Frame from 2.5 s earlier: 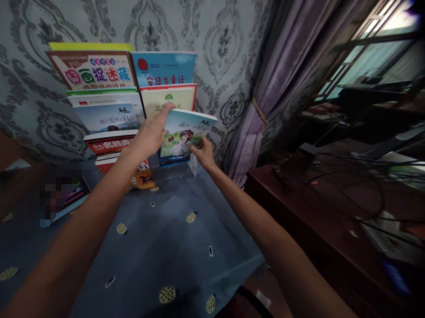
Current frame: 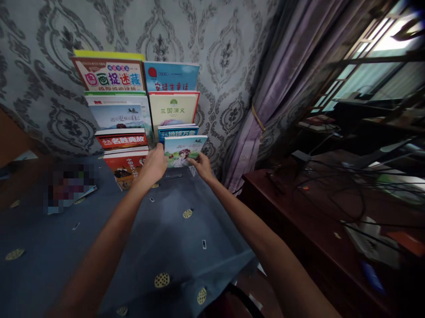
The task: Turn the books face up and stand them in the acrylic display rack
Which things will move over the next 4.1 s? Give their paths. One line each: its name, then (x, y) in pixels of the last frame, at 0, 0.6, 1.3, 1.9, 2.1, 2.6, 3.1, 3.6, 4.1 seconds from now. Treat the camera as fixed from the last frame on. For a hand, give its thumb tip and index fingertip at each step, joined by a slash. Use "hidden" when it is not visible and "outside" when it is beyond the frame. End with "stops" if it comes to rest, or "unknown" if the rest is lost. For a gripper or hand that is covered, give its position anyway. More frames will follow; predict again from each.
light blue and green picture book with girl illustration: (183, 152) (180, 159) stops
left hand: (164, 157)/(167, 151) (164, 167)/(166, 161) (167, 174)/(165, 161) (163, 173)/(165, 164) (164, 174)/(167, 166) (167, 176)/(168, 173) (169, 177)/(170, 173) (168, 176)/(169, 174) (174, 178)/(175, 171)
right hand: (187, 157)/(188, 154) (190, 158)/(192, 152) (191, 167)/(193, 158) (193, 169)/(192, 160) (189, 171)/(185, 164) (177, 173)/(177, 170) (175, 172)/(174, 171) (178, 172)/(175, 171) (178, 175)/(175, 172)

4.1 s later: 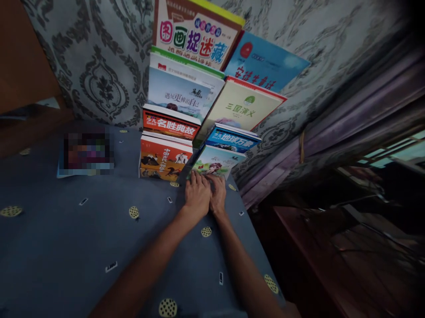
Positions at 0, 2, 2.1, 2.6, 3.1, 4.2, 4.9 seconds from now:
left hand: (204, 185)/(204, 176) (203, 160)/(207, 158) (202, 160)/(206, 158) (198, 178)/(200, 165) (197, 188)/(203, 174) (200, 182)/(201, 178) (199, 181)/(199, 174)
right hand: (207, 182)/(203, 177) (241, 166)/(241, 167) (241, 166)/(240, 167) (230, 172)/(231, 169) (222, 179)/(224, 175) (210, 181)/(208, 176) (223, 181)/(219, 175)

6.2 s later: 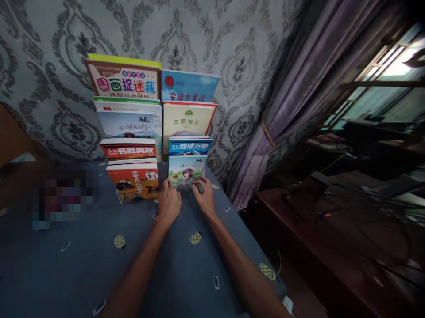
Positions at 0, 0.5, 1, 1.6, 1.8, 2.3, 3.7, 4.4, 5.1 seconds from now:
purple and black science book: (64, 198) (64, 198) (64, 198) (64, 198) (64, 198) (64, 198) hidden (115, 246) (118, 244)
left hand: (176, 191)/(174, 183) (177, 190)/(175, 182) (174, 190)/(173, 182) (175, 194)/(173, 182) (175, 197)/(173, 184) (118, 217)/(125, 212) unknown
right hand: (193, 186)/(191, 184) (194, 186)/(191, 183) (195, 185)/(191, 184) (195, 187)/(190, 184) (192, 188)/(188, 185) (193, 189)/(190, 186) (164, 219)/(160, 215) (152, 237)/(148, 230) (128, 248)/(142, 220)

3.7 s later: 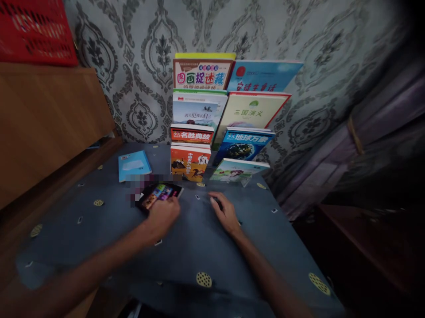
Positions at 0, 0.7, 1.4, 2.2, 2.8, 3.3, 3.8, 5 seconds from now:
purple and black science book: hidden (171, 208) (172, 207) (169, 229) (169, 231) (169, 231) (165, 233) (143, 226)
right hand: (211, 198)/(206, 196) (196, 212)/(193, 205) (178, 213)/(188, 196) (170, 272)/(185, 232) (165, 282)/(177, 239) (166, 280)/(178, 240) (173, 282)/(175, 249) (176, 238)/(176, 240)

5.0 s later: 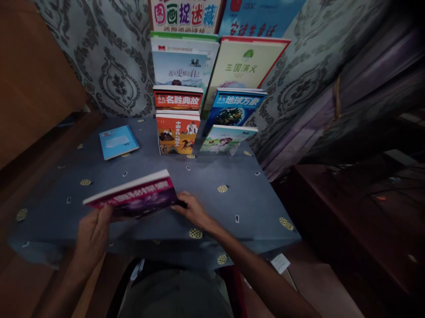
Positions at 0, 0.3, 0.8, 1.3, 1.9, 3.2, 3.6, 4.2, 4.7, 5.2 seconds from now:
purple and black science book: (136, 198) (157, 184) (173, 190) (173, 189) (173, 189) (175, 187) (184, 186) (221, 165) (232, 121) (226, 125)
left hand: (111, 201)/(120, 215) (140, 177)/(140, 176) (157, 190)/(159, 180) (155, 192)/(159, 180) (157, 190)/(159, 180) (166, 186)/(164, 182) (173, 181)/(170, 173) (217, 158)/(210, 154) (221, 125)/(220, 119) unknown
right hand: (170, 205)/(171, 206) (176, 205)/(181, 208) (188, 197)/(196, 206) (144, 184)/(147, 173) (173, 180)/(175, 168) (183, 195)/(189, 172) (201, 179)/(196, 172) (239, 160)/(232, 159) (250, 122)/(246, 120) (245, 125)/(240, 121)

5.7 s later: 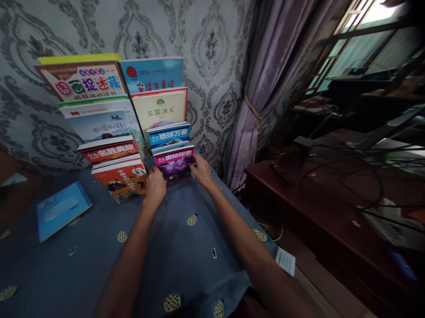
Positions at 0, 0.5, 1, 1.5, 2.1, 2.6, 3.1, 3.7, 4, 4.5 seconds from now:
left hand: (159, 174)/(161, 170) (157, 173)/(157, 169) (156, 174)/(156, 169) (156, 173)/(157, 169) (158, 174)/(158, 170) (158, 174)/(157, 169) (160, 174)/(156, 164) (162, 176)/(156, 162) stops

